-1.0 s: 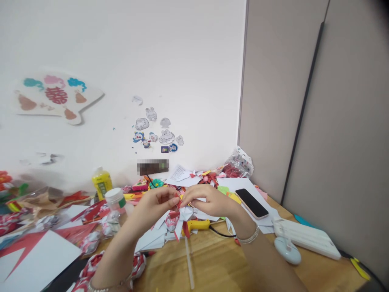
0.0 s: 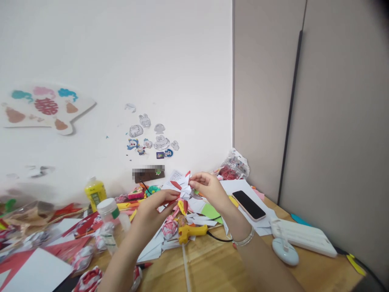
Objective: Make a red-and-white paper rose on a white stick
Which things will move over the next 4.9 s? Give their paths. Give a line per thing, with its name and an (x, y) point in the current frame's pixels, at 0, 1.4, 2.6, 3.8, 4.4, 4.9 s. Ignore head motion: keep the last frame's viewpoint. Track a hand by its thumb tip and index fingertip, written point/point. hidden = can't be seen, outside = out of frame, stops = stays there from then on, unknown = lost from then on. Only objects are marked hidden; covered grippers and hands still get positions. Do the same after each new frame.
red-and-white paper rose: (185, 191) (181, 203) (182, 212) (181, 210) (177, 210) (181, 214)
right hand: (189, 184)/(190, 182) (180, 198)/(181, 193) (183, 202)/(183, 201) (187, 205)/(182, 207) (182, 204)/(178, 211) (193, 208)/(176, 216)

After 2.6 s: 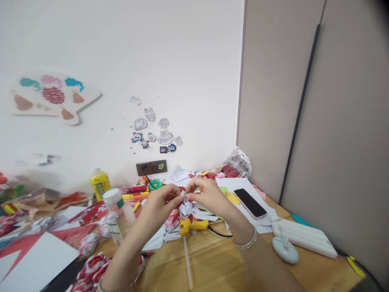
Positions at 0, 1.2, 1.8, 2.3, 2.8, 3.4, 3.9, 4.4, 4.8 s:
red-and-white paper rose: (185, 206) (185, 204) (181, 203) (185, 208) (184, 209) (184, 207) (178, 186) (190, 190) (188, 193)
left hand: (185, 196)/(179, 202) (182, 200)/(182, 202) (180, 190)/(178, 193) (183, 195)/(183, 201) (184, 194)/(183, 202) (181, 192)/(179, 197) (165, 178)/(163, 178) (183, 195)/(182, 190) (185, 188)/(180, 181)
right hand: (187, 196)/(187, 195) (191, 199)/(186, 201) (185, 198)/(182, 205) (196, 202)/(179, 209) (192, 202)/(179, 213) (192, 203)/(177, 209) (197, 178)/(191, 169) (192, 181)/(192, 178) (187, 185)/(187, 182)

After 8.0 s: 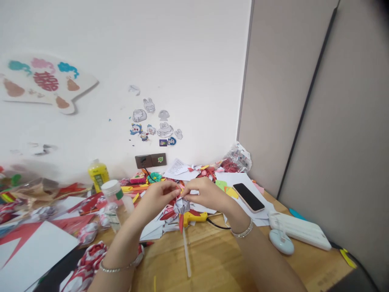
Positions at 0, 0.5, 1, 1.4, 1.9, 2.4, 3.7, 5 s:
red-and-white paper rose: (182, 206) (182, 203) (178, 200) (183, 188) (182, 187) (184, 184) (179, 184) (175, 188)
left hand: (182, 191)/(181, 196) (181, 187)/(182, 190) (177, 183)/(177, 188) (180, 176)/(177, 177) (175, 178)/(173, 187) (178, 177)/(176, 185) (175, 174)/(174, 170) (170, 174)/(171, 164)
right hand: (183, 198)/(181, 201) (183, 192)/(180, 198) (174, 201)/(175, 201) (179, 189)/(176, 187) (182, 184)/(179, 185) (185, 180)/(182, 182) (184, 185)/(176, 178) (177, 190)/(171, 182)

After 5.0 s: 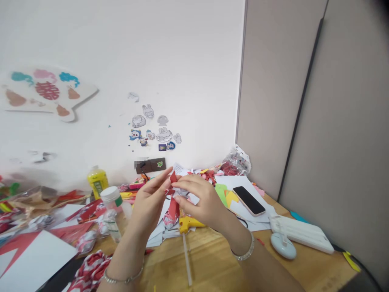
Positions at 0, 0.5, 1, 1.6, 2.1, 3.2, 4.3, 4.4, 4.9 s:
red-and-white paper rose: (174, 193) (172, 196) (175, 189) (171, 199) (176, 189) (178, 181) (149, 176) (148, 176) (159, 179)
left hand: (169, 179)/(170, 170) (169, 178)/(163, 173) (164, 182)/(163, 176) (171, 182)/(173, 184) (165, 177)/(166, 178) (173, 176)/(168, 176) (161, 174)/(154, 169) (160, 174)/(153, 169) (170, 177)/(159, 165)
right hand: (176, 196)/(170, 187) (172, 201)/(164, 196) (172, 200)/(168, 181) (168, 213)/(161, 197) (173, 202)/(172, 177) (180, 188)/(179, 177) (204, 188)/(200, 189) (214, 209)/(211, 207) (207, 195)/(209, 190)

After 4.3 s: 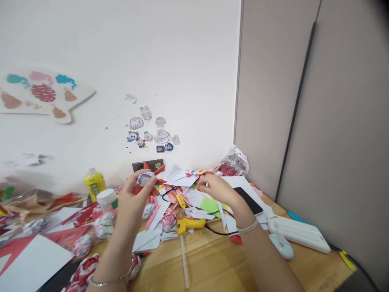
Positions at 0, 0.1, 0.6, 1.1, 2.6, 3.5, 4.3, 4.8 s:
red-and-white paper rose: (145, 178) (144, 178) (155, 181) (169, 183) (177, 187) stops
thin wooden stick: hidden hidden hidden (198, 182) (196, 189) (199, 189) (199, 192) (198, 192)
left hand: (157, 177)/(151, 172) (156, 176)/(150, 171) (167, 179)/(156, 168) (178, 186)/(168, 175) (184, 190)/(159, 169) (181, 190)/(179, 179) stops
right hand: (202, 190)/(197, 191) (212, 211)/(208, 209) (205, 196)/(207, 191) (190, 180)/(178, 173) (187, 182)/(182, 183) (190, 181)/(187, 184) stops

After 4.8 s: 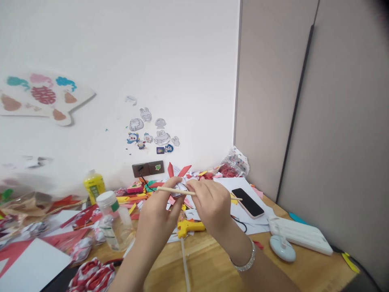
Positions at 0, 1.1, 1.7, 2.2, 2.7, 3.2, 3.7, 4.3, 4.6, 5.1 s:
red-and-white paper rose: (177, 190) (179, 188) (177, 183) (173, 184) (176, 187) (183, 192) (180, 181) (181, 187) (181, 188) (179, 186)
thin wooden stick: (199, 194) (197, 195) (210, 188) (203, 187) (211, 186) (215, 184) (202, 193) (206, 186) (205, 186) (203, 185)
left hand: (180, 194)/(181, 179) (182, 193)/(182, 180) (181, 189)/(171, 178) (180, 186)/(171, 174) (180, 192)/(176, 177) (179, 197)/(178, 193) (181, 187)/(177, 173) (185, 193)/(183, 182) (183, 193)/(185, 183) (182, 190)/(164, 163)
right hand: (191, 184)/(188, 187) (189, 185)/(185, 183) (192, 178)/(192, 182) (196, 178)/(188, 172) (198, 180)/(190, 178) (199, 174)/(193, 174) (192, 179)/(186, 176) (190, 182)/(186, 183) stops

